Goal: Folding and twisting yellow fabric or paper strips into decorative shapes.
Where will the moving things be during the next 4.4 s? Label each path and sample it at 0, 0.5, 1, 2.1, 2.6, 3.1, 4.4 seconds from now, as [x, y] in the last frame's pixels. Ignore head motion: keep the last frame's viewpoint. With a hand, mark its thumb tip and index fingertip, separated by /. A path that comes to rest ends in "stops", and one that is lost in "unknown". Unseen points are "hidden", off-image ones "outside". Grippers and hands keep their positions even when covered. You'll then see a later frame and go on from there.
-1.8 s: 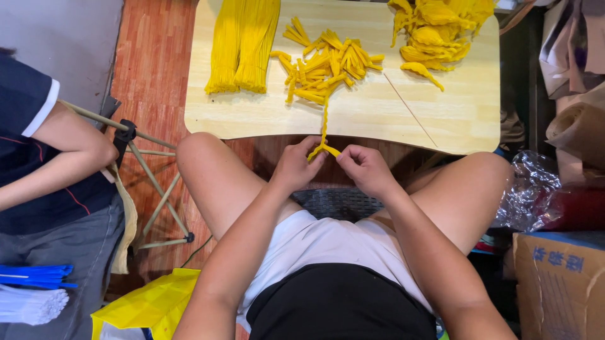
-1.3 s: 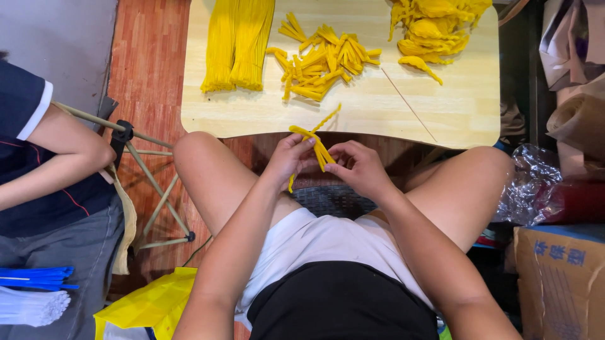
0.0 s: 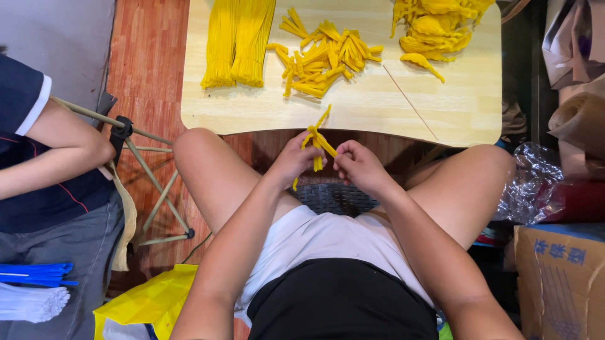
yellow pipe-cleaner petal with twisted stem: [314, 135] [319, 140] [328, 152] [321, 148] [318, 147] [318, 146] [317, 142]
left hand: [323, 149]/[324, 138] [314, 142]/[322, 139] [329, 156]/[331, 159] [317, 143]/[320, 148] [320, 156]/[321, 148] [318, 146]/[321, 149] [319, 144]/[319, 145]
right hand: [336, 156]/[335, 155] [349, 149]/[346, 162] [359, 137]/[357, 149] [333, 160]/[335, 139] [341, 152]/[340, 148] [334, 163]/[336, 155] [326, 164]/[326, 158]

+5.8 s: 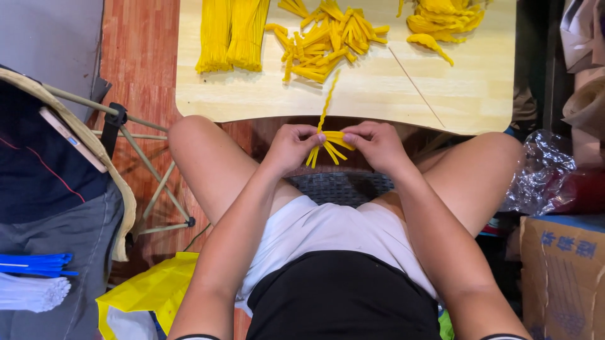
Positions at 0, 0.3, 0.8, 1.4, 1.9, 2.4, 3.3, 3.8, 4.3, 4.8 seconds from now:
yellow pipe-cleaner petal with twisted stem: [324, 138] [319, 136] [320, 134] [321, 130] [319, 134] [318, 137] [327, 132] [327, 135] [331, 160] [323, 142]
left hand: [322, 137]/[324, 138] [318, 132]/[320, 134] [316, 130]/[317, 131] [312, 136]/[316, 129] [321, 146]/[319, 134] [317, 123]/[317, 124] [319, 133]/[321, 129] [324, 137]/[332, 126] [326, 160]/[339, 155] [318, 141]/[328, 130]
right hand: [344, 138]/[343, 133] [339, 145]/[338, 137] [333, 144]/[330, 141] [333, 146]/[331, 141] [326, 148]/[325, 143] [323, 150]/[321, 147] [333, 145]/[328, 144] [330, 146]/[325, 144] [347, 125]/[336, 108] [338, 143]/[333, 141]

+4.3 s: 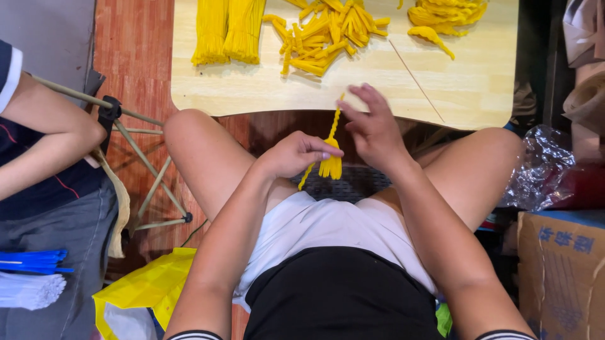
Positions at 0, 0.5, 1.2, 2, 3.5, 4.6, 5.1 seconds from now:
yellow pipe-cleaner petal with twisted stem: [331, 157] [323, 138] [321, 132] [319, 127] [321, 133] [330, 121] [328, 111]
left hand: [326, 157]/[339, 151] [318, 137]/[329, 127] [320, 130]/[329, 117] [316, 118]/[308, 84] [319, 124]/[317, 116] [334, 144]/[341, 118] [334, 138]/[338, 101]
right hand: [348, 121]/[337, 104] [338, 139]/[333, 138] [323, 140]/[318, 137] [317, 137]/[312, 135] [321, 140]/[320, 136] [339, 129]/[337, 126] [346, 117]/[348, 110]

